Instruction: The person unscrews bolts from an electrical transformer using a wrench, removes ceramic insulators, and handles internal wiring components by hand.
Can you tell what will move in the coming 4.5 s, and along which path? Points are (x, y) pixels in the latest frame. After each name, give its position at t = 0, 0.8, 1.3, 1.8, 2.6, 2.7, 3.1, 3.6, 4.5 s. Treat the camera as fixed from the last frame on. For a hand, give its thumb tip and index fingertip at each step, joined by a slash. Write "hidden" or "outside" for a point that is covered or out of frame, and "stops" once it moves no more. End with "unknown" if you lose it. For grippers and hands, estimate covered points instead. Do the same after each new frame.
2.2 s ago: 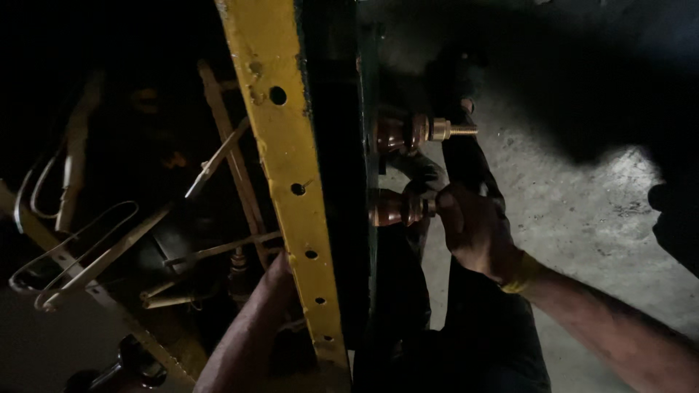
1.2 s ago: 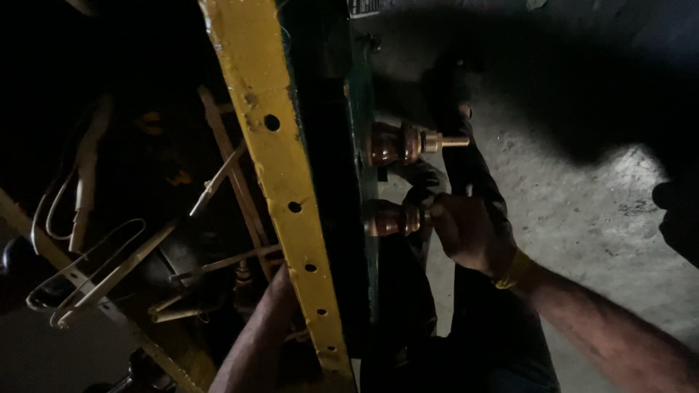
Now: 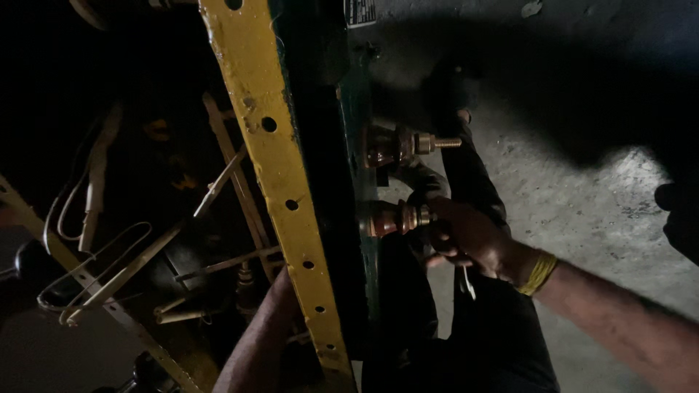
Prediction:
silver wrench: (463, 273) hidden hidden (482, 179) (479, 189) (479, 194) (493, 206) hidden hidden
right hand: (428, 211)/(418, 227) (431, 212)/(427, 214) (428, 202)/(424, 216) (433, 214)/(435, 202) (439, 218)/(436, 206) (436, 220)/(433, 209) (435, 206)/(435, 215) (439, 213)/(430, 210) (424, 216)/(418, 227)

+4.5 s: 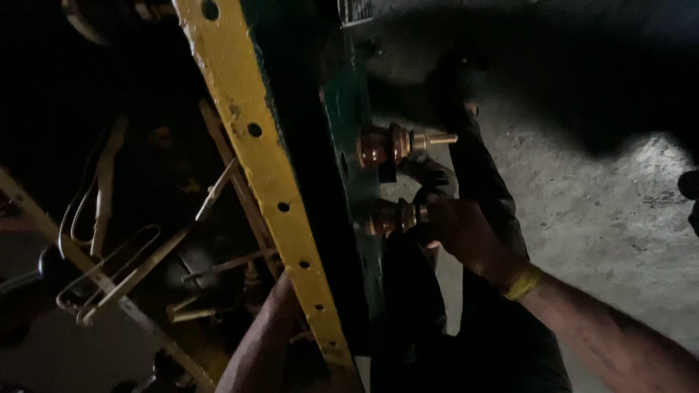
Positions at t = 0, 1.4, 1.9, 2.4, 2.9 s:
silver wrench: hidden (436, 272) (449, 171) (448, 245) (468, 177)
brass nut: (423, 214) (421, 222) (426, 218) (439, 217) (433, 217)
left hand: (316, 256)/(331, 266) (323, 249)/(341, 254) unknown
right hand: (428, 214)/(423, 225) (419, 376)/(443, 368) (445, 96)/(453, 75) (449, 247)/(454, 222) (500, 124)/(493, 102)

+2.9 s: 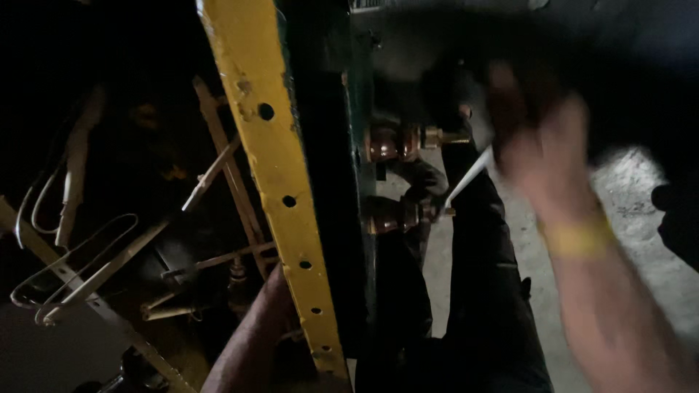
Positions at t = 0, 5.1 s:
brass nut: (437, 212) (410, 224)
right hand: (508, 117)/(502, 94) (404, 188)/(405, 180)

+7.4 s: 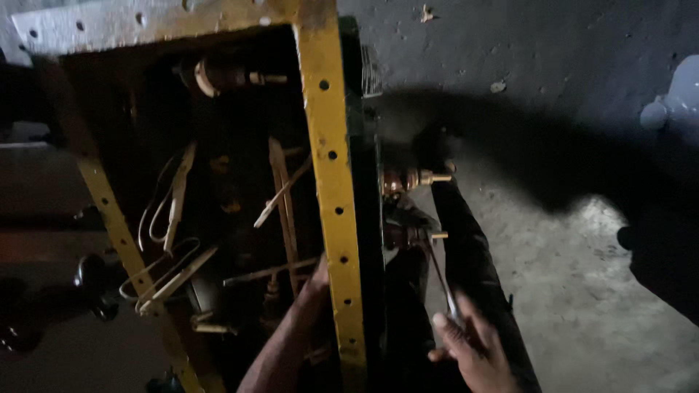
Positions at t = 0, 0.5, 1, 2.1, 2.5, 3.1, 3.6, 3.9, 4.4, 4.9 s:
silver wrench: (443, 282) (444, 277) hidden (460, 322) (452, 313) (432, 306) (438, 270) (442, 250) (569, 257) (492, 268)
brass nut: (424, 235) (427, 239) (434, 241) (431, 260) (431, 257) (425, 259) (421, 260) (430, 268) (445, 269) (445, 269)
brass nut: (426, 177) (426, 177) (426, 177) (426, 177) (426, 177) (426, 177) (426, 177) (426, 177) (426, 177) (449, 193)
left hand: (324, 286)/(341, 257) (360, 263)/(358, 255) (360, 264)/(360, 257) (353, 258)/(348, 253) (351, 255)/(357, 255) (354, 280)/(360, 279) (357, 293)/(372, 281) (362, 276)/(371, 271) (349, 268)/(354, 272) (339, 215)/(350, 217)
right hand: (452, 321)/(457, 302) (472, 304)/(462, 305) (479, 191)/(481, 183) (475, 347)/(475, 328) (465, 351)/(464, 331) (437, 348)/(430, 327) (473, 241)/(453, 243) (463, 170)/(450, 172) (611, 233)/(571, 255) (501, 297)/(504, 279)

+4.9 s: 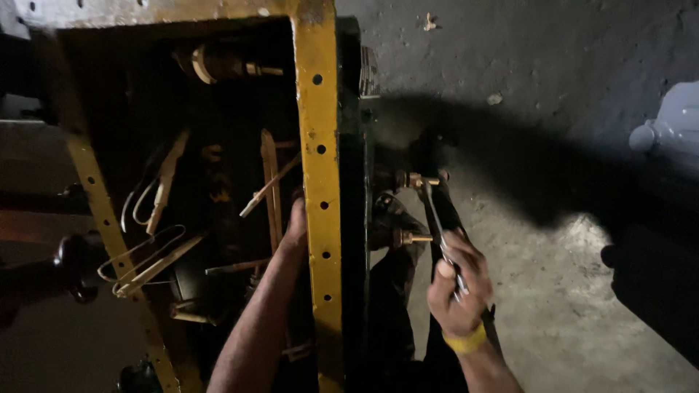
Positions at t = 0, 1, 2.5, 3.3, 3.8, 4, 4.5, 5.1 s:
silver wrench: (442, 238) hidden (423, 216) (420, 217) (425, 218) (426, 218) (434, 235) (359, 189)
brass nut: (416, 180) (416, 195) (413, 189) (417, 193) (423, 199) (422, 196) (422, 185) (403, 190)
left hand: (318, 202)/(329, 205) (330, 217)/(336, 216) (320, 220)/(334, 222) (331, 218)/(346, 218) (328, 218)/(341, 218) (330, 211)/(344, 211) (334, 209)/(346, 211) (334, 205)/(347, 206)
right hand: (448, 262)/(453, 248) (434, 113)/(431, 111) (429, 233)/(423, 225) (437, 239)/(436, 216) (412, 155)/(416, 126) (409, 226)/(417, 201) (434, 265)/(445, 244) (409, 229)/(397, 220)

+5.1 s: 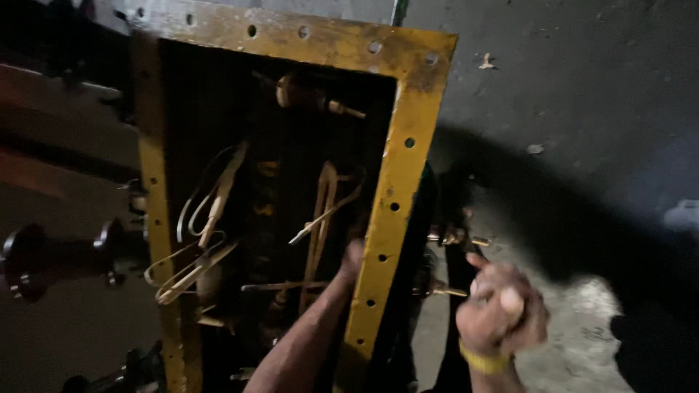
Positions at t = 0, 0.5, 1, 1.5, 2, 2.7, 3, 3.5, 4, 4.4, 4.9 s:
silver wrench: (472, 247) (485, 232) (497, 218) (507, 206) (360, 146) (408, 165) stops
brown ceramic insulator with brass stud: (274, 323) (274, 323) (274, 323) (274, 323) (274, 323) (307, 326) (299, 321) outside outside outside outside
left hand: (375, 233)/(388, 236) (384, 235)/(397, 236) (383, 233)/(398, 233) (357, 293)/(353, 286) outside/(350, 389) (322, 322)/(294, 310) (318, 316)/(302, 301) outside outside outside outside
right hand: (512, 294)/(490, 279) (494, 125)/(489, 137) (466, 207)/(467, 214) (509, 200)/(517, 191) (401, 128)/(388, 98) (585, 318)/(623, 289) (582, 365)/(607, 348) outside outside outside outside

